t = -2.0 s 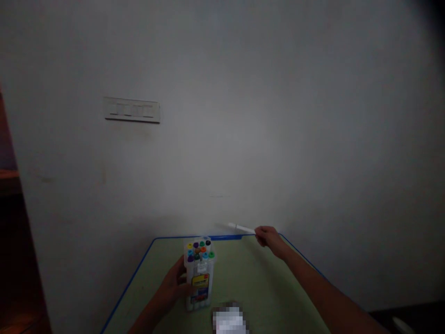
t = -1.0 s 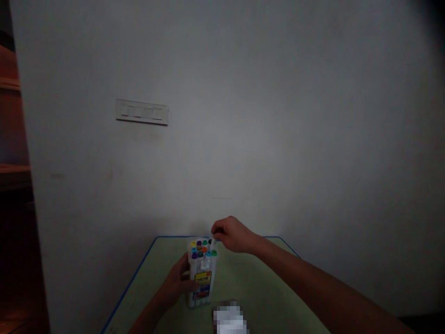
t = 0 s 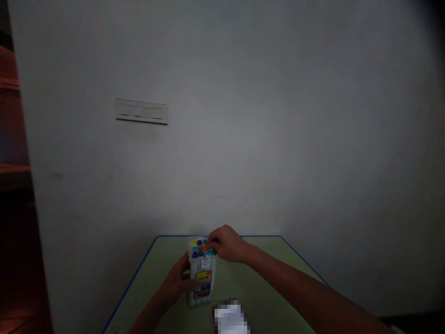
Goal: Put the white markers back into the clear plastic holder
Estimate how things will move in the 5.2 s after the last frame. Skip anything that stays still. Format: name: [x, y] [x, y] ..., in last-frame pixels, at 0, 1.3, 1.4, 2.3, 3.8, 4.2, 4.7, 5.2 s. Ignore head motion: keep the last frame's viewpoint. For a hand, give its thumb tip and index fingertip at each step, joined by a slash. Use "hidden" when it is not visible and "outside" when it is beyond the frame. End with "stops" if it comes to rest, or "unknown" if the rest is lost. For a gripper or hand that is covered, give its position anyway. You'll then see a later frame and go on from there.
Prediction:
clear plastic marker holder: [202, 273] [203, 272] [203, 272] [204, 273] [208, 276] [206, 272] [202, 269] [184, 255]
bunch of white markers: [202, 257] [203, 259] [203, 259] [204, 266] hidden [206, 265] [199, 258] [184, 246]
left hand: [197, 285]/[200, 254] [198, 285]/[201, 254] [198, 284]/[201, 254] [204, 266]/[198, 240] [198, 264]/[211, 248] [207, 252]/[202, 230] [208, 277]/[200, 261] [192, 267]/[186, 251]
right hand: [212, 244]/[207, 248] [211, 235]/[210, 238] [208, 242]/[208, 235] [209, 245]/[207, 230] [208, 244]/[207, 229] [207, 244]/[207, 229] [212, 245]/[213, 227] [266, 287]/[261, 276]

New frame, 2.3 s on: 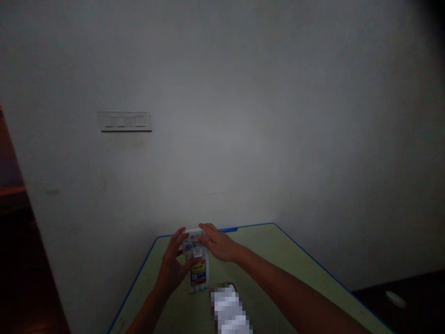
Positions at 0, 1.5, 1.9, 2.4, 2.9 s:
clear plastic marker holder: [197, 263] [200, 264] [198, 261] [196, 260] [180, 250]
bunch of white markers: [197, 256] hidden [198, 256] [194, 251] [179, 242]
left hand: [197, 257]/[190, 235] [191, 256]/[201, 240] [197, 244]/[193, 226] [202, 266]/[195, 253] [187, 259]/[181, 247]
right hand: [199, 238]/[198, 225] [198, 237]/[198, 224] [197, 237]/[198, 224] [201, 237]/[203, 221] [258, 269]/[254, 260]

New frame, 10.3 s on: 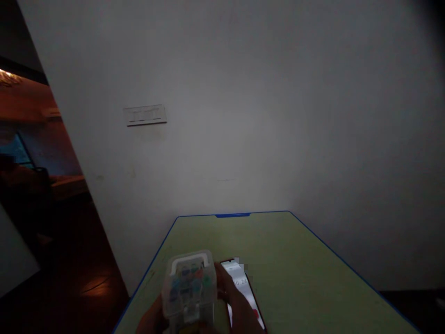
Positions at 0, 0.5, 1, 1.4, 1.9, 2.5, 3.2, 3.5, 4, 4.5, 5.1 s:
clear plastic marker holder: hidden [190, 289] [187, 286] [189, 287] [196, 292] [196, 288] [197, 287] [191, 276] [210, 231] [224, 226] [219, 228]
bunch of white markers: hidden hidden hidden [189, 272] [195, 277] [197, 278] [200, 271] [200, 261] [220, 230] [235, 228] [235, 229]
right hand: [199, 316]/[207, 267] [192, 312]/[190, 261] [190, 297]/[188, 260] [190, 293]/[189, 257] [192, 251]/[198, 251] [194, 270]/[193, 249] [206, 221]/[205, 223] [195, 246]/[194, 243] [231, 218]/[222, 229] [242, 220]/[235, 226] [244, 220]/[241, 224]

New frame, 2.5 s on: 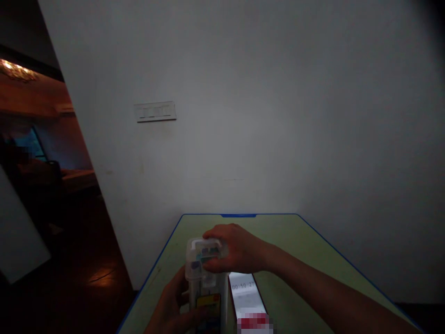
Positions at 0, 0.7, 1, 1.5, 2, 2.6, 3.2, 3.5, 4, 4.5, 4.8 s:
clear plastic marker holder: [207, 288] [207, 286] [199, 274] [218, 230] [231, 226] [226, 228] [219, 230] [217, 230] [214, 232] [215, 232] [211, 230]
bunch of white markers: [205, 276] [209, 270] [208, 260] [227, 229] [242, 228] [241, 229] [246, 230] [248, 232] [247, 238] [253, 237] [253, 237]
left hand: [209, 307]/[203, 264] [211, 311]/[203, 261] [202, 292]/[194, 252] [218, 238]/[224, 216] [233, 233]/[239, 222] [227, 235]/[232, 217] [219, 237]/[224, 219] [214, 237]/[218, 219] [211, 239]/[213, 221] stops
right hand: [205, 269]/[203, 248] [216, 220]/[214, 221] [206, 245]/[203, 241] [238, 218]/[229, 228] [249, 221]/[242, 227] [252, 220]/[248, 225] [260, 222]/[258, 225] [261, 223]/[259, 225] [260, 226]/[260, 227] [235, 234]/[230, 232] [237, 234]/[233, 234]

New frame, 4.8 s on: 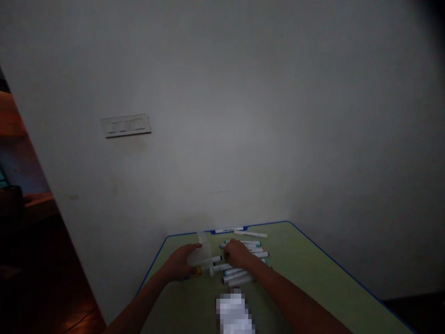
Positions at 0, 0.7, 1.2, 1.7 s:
clear plastic marker holder: [198, 258] [203, 255] [186, 246] [173, 251]
left hand: [196, 271]/[200, 246] [197, 268]/[206, 242] [178, 257]/[184, 234] [174, 251]/[172, 235]
right hand: [229, 257]/[225, 257] [222, 262]/[218, 256] [222, 266]/[222, 263] [222, 266]/[221, 260]

